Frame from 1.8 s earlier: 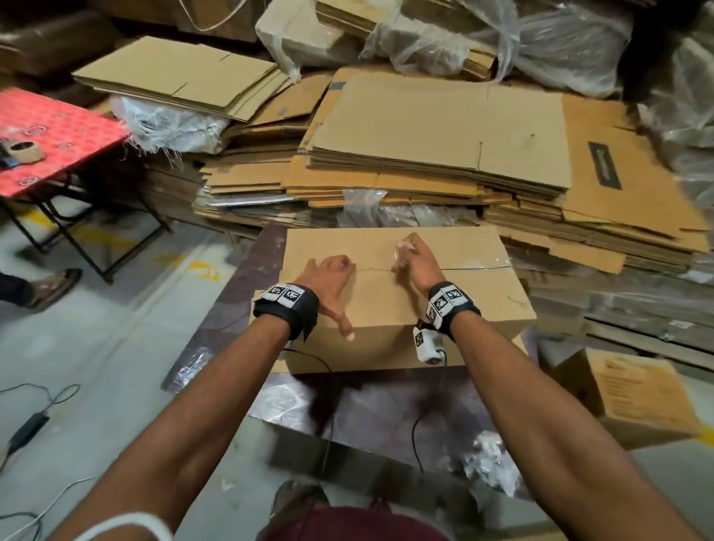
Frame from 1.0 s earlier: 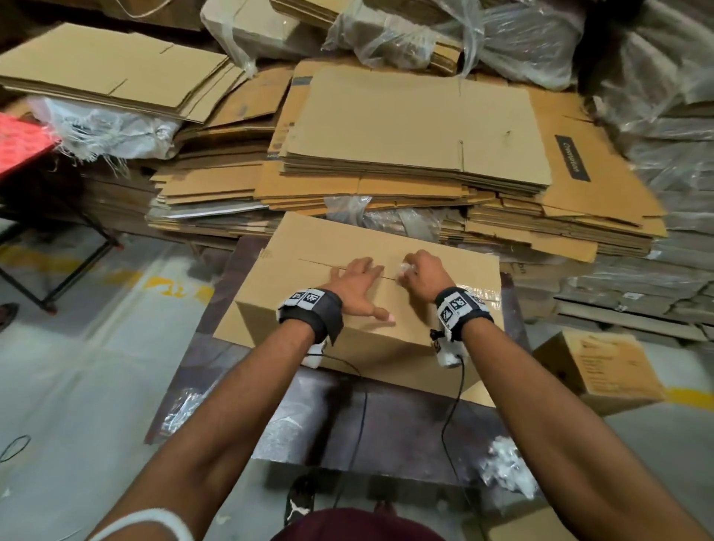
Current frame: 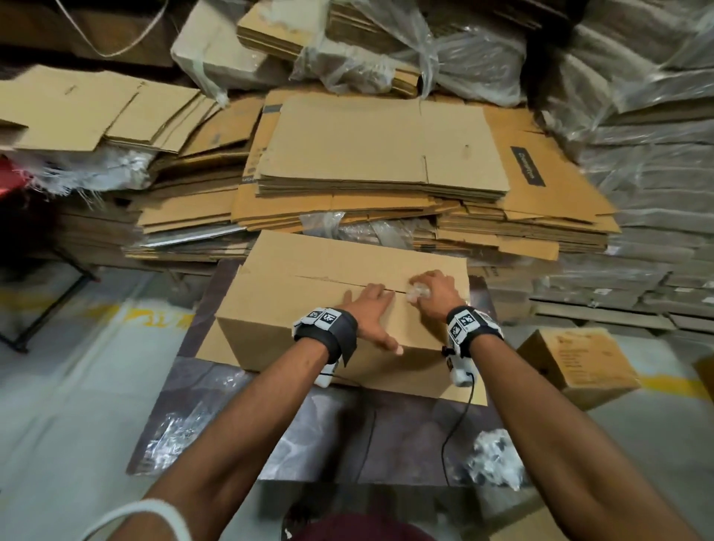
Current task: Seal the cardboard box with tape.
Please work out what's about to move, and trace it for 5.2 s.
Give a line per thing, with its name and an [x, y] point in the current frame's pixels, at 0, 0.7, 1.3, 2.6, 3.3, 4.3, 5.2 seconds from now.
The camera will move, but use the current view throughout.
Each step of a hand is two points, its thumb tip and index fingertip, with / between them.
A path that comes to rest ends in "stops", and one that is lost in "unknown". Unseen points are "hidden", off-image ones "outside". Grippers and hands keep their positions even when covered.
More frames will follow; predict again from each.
large brown cardboard box: [344, 309] [355, 305] [360, 300] [335, 288] [330, 285] [328, 316] [306, 380]
strip of clear packing tape: [416, 293] [466, 290] [478, 290] [485, 365] [509, 449] hidden hidden
left hand: [398, 351]/[390, 291] [395, 352]/[398, 288] [414, 343]/[428, 303] [453, 327]/[441, 295] [454, 329]/[441, 293] [379, 392]/[405, 350] [274, 477]/[324, 442]
right hand: [412, 301]/[412, 277] [474, 295]/[466, 287] [470, 293]/[474, 284] [488, 335]/[484, 355] [506, 469]/[517, 458] [433, 373]/[442, 346] [347, 455]/[368, 427]

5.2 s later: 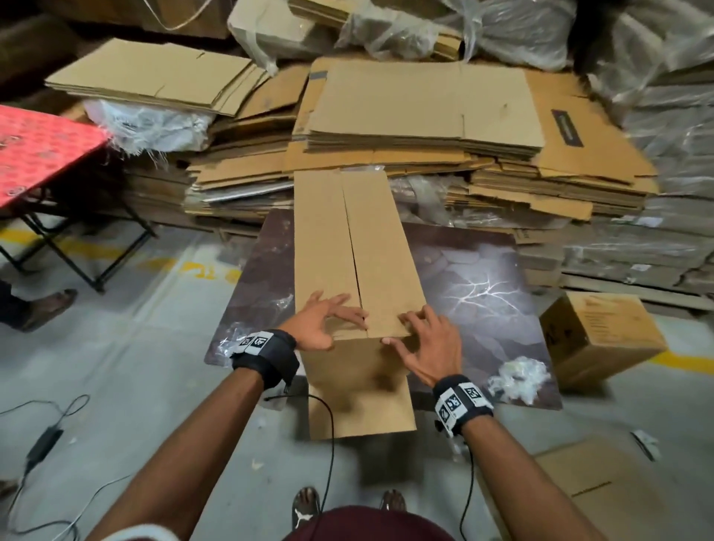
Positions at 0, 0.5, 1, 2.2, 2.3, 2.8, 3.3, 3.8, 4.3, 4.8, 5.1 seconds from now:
large brown cardboard box: [355, 279] [353, 281] [367, 287] [352, 274] [355, 275] [353, 281] [355, 259] [365, 249] [405, 247] [417, 249] [415, 249]
left hand: [329, 346]/[368, 326] [353, 334]/[351, 292] [364, 323]/[361, 291] [275, 320]/[289, 294] [282, 318]/[293, 289] [325, 340]/[322, 298] [391, 322]/[362, 295] [395, 307]/[398, 279] [363, 297]/[381, 269] [381, 270]/[362, 276] [354, 256]/[351, 239]
right hand: [386, 338]/[403, 323] [385, 321]/[405, 325] [463, 308]/[479, 279] [350, 303]/[356, 283] [347, 303]/[357, 282] [365, 311]/[368, 279] [490, 288]/[473, 298] [439, 309]/[469, 303] [405, 295]/[414, 273] [399, 299]/[410, 281] [398, 301]/[410, 282]

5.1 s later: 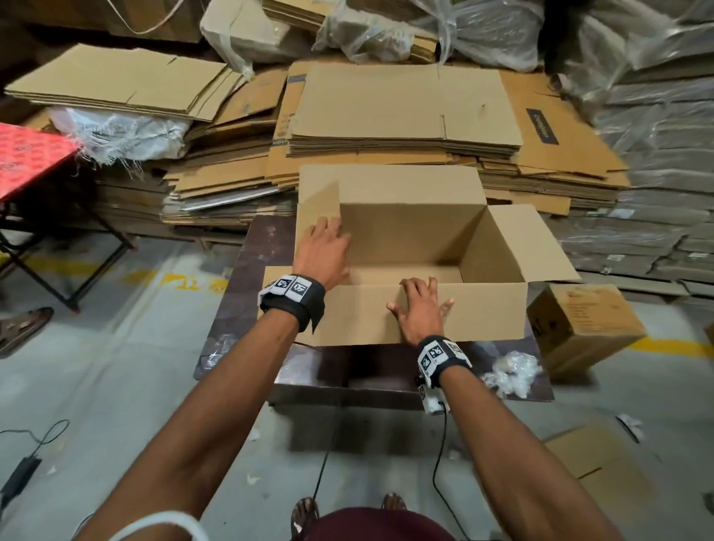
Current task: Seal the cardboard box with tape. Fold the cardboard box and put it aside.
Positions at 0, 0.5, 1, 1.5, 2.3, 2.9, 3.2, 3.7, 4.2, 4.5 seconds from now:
large brown cardboard box: [406, 251] [382, 255] [370, 242] [382, 240] [381, 235] [373, 271] [366, 277] [361, 268] [352, 268] [337, 260]
left hand: [345, 261]/[341, 244] [331, 293]/[296, 276] [333, 281]/[330, 268] [338, 280]/[330, 256] [319, 260]/[266, 250] [326, 251]/[317, 225] [310, 256]/[289, 244] [335, 336]/[331, 271] [317, 331]/[333, 280] [243, 269]/[215, 256]
right hand: [391, 304]/[402, 284] [354, 317]/[392, 274] [374, 304]/[367, 274] [410, 280]/[409, 261] [433, 284]/[488, 280] [427, 259]/[445, 233] [412, 275]/[436, 252] [391, 325]/[418, 270] [392, 333]/[394, 278] [360, 322]/[373, 271]

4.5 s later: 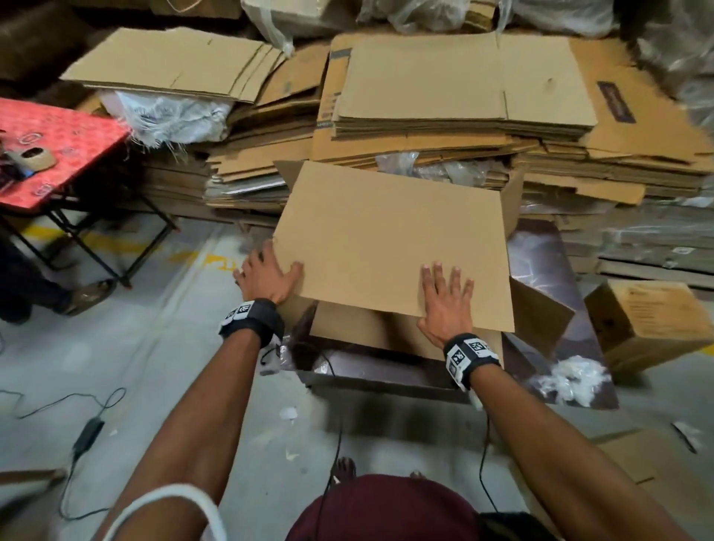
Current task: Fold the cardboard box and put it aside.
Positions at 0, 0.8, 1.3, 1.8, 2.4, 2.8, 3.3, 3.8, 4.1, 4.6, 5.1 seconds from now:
large brown cardboard box: [393, 254] [358, 288] [359, 288] [366, 266] [409, 214] [435, 210] [482, 202] [516, 58] outside outside [466, 59]
left hand: [298, 261]/[269, 247] [326, 361]/[325, 327] [344, 355]/[340, 335] [339, 314]/[343, 306] [364, 254]/[367, 176] [356, 185]/[386, 123] [420, 126]/[411, 121] outside outside outside [402, 103]/[415, 89]
right hand: [414, 319]/[430, 267] [370, 363]/[370, 346] [372, 380]/[373, 348] [411, 337]/[399, 297] [447, 200]/[446, 184] [496, 167]/[496, 160] [548, 143]/[560, 129] outside outside outside [511, 116]/[498, 93]

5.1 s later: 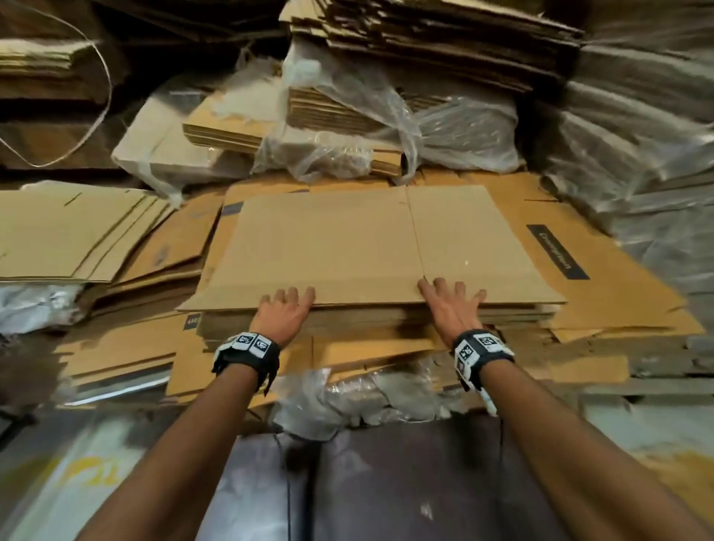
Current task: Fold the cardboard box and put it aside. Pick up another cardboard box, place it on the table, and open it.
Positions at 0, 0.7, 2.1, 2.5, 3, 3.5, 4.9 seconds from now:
large brown cardboard box: [370, 248] [383, 258] hidden hidden hidden hidden hidden
left hand: [290, 311]/[309, 286] [305, 331]/[315, 305] outside outside outside outside unknown

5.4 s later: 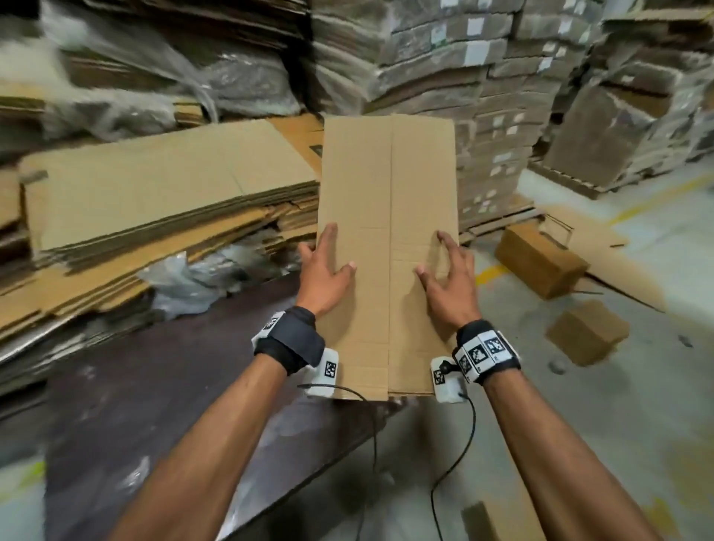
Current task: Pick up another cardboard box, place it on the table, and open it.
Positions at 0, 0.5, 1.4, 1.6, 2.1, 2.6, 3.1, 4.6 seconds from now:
narrow brown cardboard box: [388, 257] [239, 345] [241, 342] [238, 341] [201, 358] [197, 352] [215, 341] [214, 344]
left hand: [352, 263]/[333, 225] [196, 385]/[181, 337] [268, 412]/[210, 372] [262, 416]/[212, 371] [166, 455]/[147, 418] [185, 417]/[179, 398] [197, 441]/[190, 388] [176, 436]/[127, 421]
right hand: [419, 269]/[439, 232] [298, 342]/[275, 300] [278, 377]/[276, 351] [272, 374]/[270, 348] [264, 375]/[252, 361] [229, 375]/[229, 371] [319, 342]/[313, 330] [217, 434]/[243, 381]

